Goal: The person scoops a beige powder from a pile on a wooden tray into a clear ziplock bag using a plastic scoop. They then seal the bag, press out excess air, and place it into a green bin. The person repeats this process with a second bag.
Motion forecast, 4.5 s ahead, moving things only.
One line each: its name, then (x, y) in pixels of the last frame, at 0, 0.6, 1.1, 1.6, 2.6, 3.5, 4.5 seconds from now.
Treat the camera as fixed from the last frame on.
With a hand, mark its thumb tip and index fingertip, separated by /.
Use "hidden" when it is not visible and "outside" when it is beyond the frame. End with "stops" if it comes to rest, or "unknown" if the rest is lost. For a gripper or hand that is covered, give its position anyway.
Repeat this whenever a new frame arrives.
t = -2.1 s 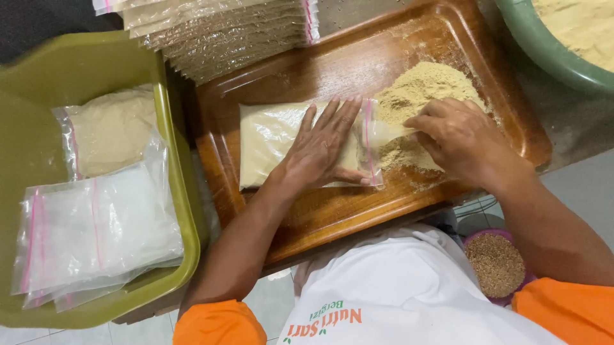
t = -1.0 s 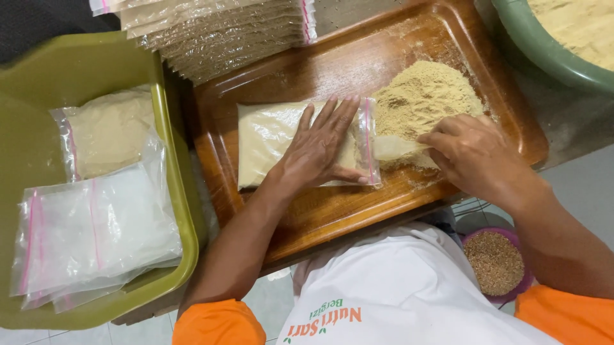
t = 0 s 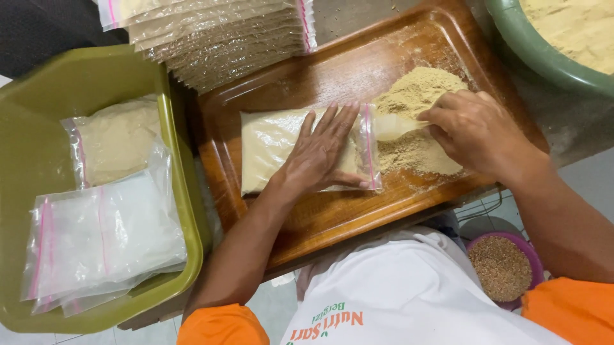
translucent plastic scoop: (414, 125) (401, 118) (399, 118) (399, 117) (400, 147) (409, 162) (417, 160)
left hand: (368, 192)/(355, 105) (371, 191)/(358, 104) (371, 193)/(358, 106) (370, 193)/(359, 107) (367, 190)/(356, 106) (375, 203)/(367, 114) (358, 196)/(362, 115)
right hand: (424, 134)/(419, 118) (408, 126)/(408, 119) (407, 124)/(404, 116) (411, 119)/(406, 114) (408, 156)/(401, 144) (426, 169)/(413, 155) (429, 172)/(419, 153)

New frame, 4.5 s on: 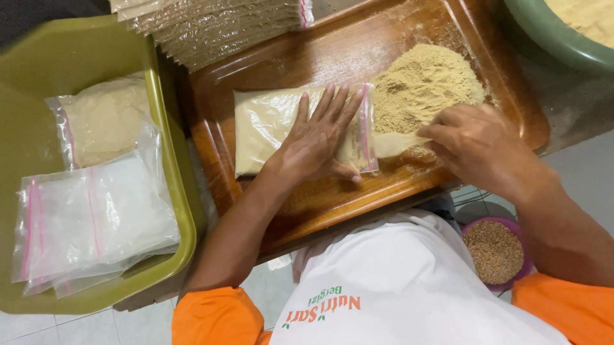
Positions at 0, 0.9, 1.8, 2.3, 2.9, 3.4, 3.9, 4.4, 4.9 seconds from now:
translucent plastic scoop: (414, 141) (414, 113) (410, 96) (414, 132) (407, 138) (404, 138) (402, 131) (412, 117) (445, 86)
left hand: (354, 179)/(359, 94) (357, 182)/(353, 91) (356, 179)/(349, 89) (355, 176)/(348, 87) (349, 132)/(372, 124) (343, 118)/(370, 95) (362, 172)/(350, 103) (364, 176)/(352, 104) (376, 166)/(369, 142)
right hand: (426, 153)/(417, 134) (424, 121)/(418, 107) (415, 107)/(414, 93) (426, 142)/(422, 129) (418, 146)/(411, 132) (416, 144)/(410, 132) (419, 136)/(407, 127) (426, 124)/(417, 109) (457, 96)/(457, 81)

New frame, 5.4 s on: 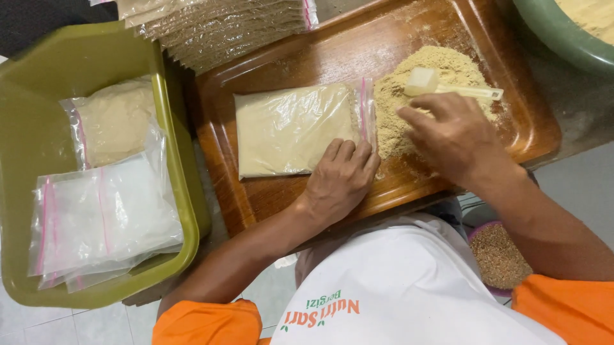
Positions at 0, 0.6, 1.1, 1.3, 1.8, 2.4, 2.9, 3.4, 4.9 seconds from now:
left hand: (368, 154)/(369, 156) (322, 146)/(300, 120) (328, 120)/(328, 100) (335, 187)/(330, 157) (315, 189)/(311, 191) (318, 190)/(309, 189) (327, 192)/(321, 193) (324, 194)/(321, 196) (340, 125)/(338, 95)
right hand: (410, 135)/(399, 109) (366, 147)/(366, 144) (336, 175)/(337, 171) (335, 170)/(339, 166) (346, 192)/(328, 148) (372, 160)/(367, 157) (376, 169)/(368, 165) (376, 169)/(370, 165) (370, 169)/(367, 166)

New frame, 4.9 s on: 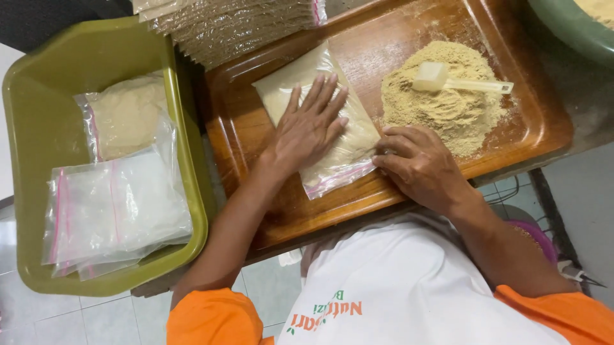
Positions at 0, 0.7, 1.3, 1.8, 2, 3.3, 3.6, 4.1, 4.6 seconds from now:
left hand: (348, 120)/(347, 91) (339, 167)/(324, 129) (325, 188)/(329, 172) (317, 181)/(323, 178) (316, 184)/(322, 181) (349, 164)/(352, 164) (354, 160)/(354, 161) (360, 162)/(360, 163) (342, 167)/(347, 165)
right hand: (378, 164)/(376, 161) (382, 164)/(378, 160) (352, 195)/(340, 140) (346, 215)/(314, 158) (349, 222)/(305, 162) (387, 152)/(387, 147) (387, 152)/(385, 147) (382, 155)/(383, 153) (375, 151)/(382, 147)

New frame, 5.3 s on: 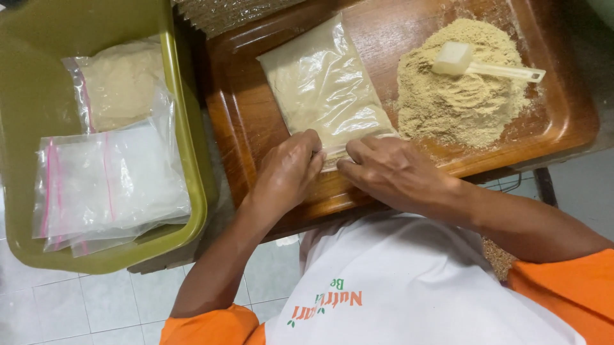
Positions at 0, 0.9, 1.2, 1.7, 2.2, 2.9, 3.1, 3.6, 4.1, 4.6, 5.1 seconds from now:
left hand: (320, 158)/(316, 156) (328, 158)/(321, 160) (327, 160)/(315, 161) (323, 165)/(312, 168) (331, 162)/(323, 169) (361, 150)/(361, 138) (371, 139)/(375, 136) (372, 136)/(377, 136) (377, 133)/(380, 135) (386, 129)/(385, 132) (384, 133)/(386, 134)
right hand: (348, 168)/(349, 164) (371, 146)/(359, 139) (393, 137)/(392, 133) (402, 132)/(405, 131) (410, 136)/(406, 133) (397, 131)/(401, 127) (402, 129)/(403, 124) (404, 125)/(402, 122) (398, 128)/(399, 125) stops

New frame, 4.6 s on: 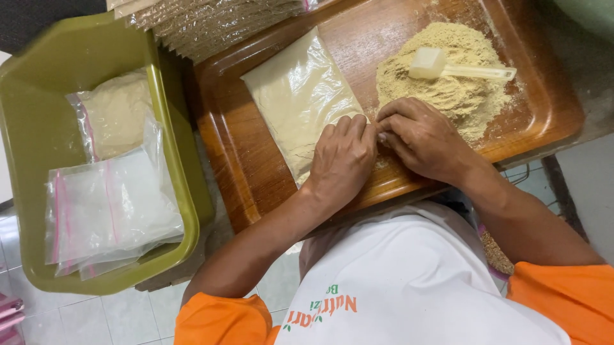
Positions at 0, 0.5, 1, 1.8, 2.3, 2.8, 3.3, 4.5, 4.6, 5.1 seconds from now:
left hand: (366, 138)/(366, 141) (365, 142)/(367, 142) (362, 141)/(362, 143) (359, 147)/(357, 150) (360, 146)/(358, 146) (352, 152)/(351, 153) (345, 155)/(344, 159) (329, 163)/(327, 171) (327, 165)/(325, 173) (318, 174)/(310, 181)
right hand: (381, 134)/(383, 133) (378, 137)/(381, 136) (377, 136)/(378, 131) (379, 139)/(380, 135) (377, 139)/(375, 136) (378, 142)/(375, 139) (371, 144)/(369, 140) (372, 148)/(372, 146) stops

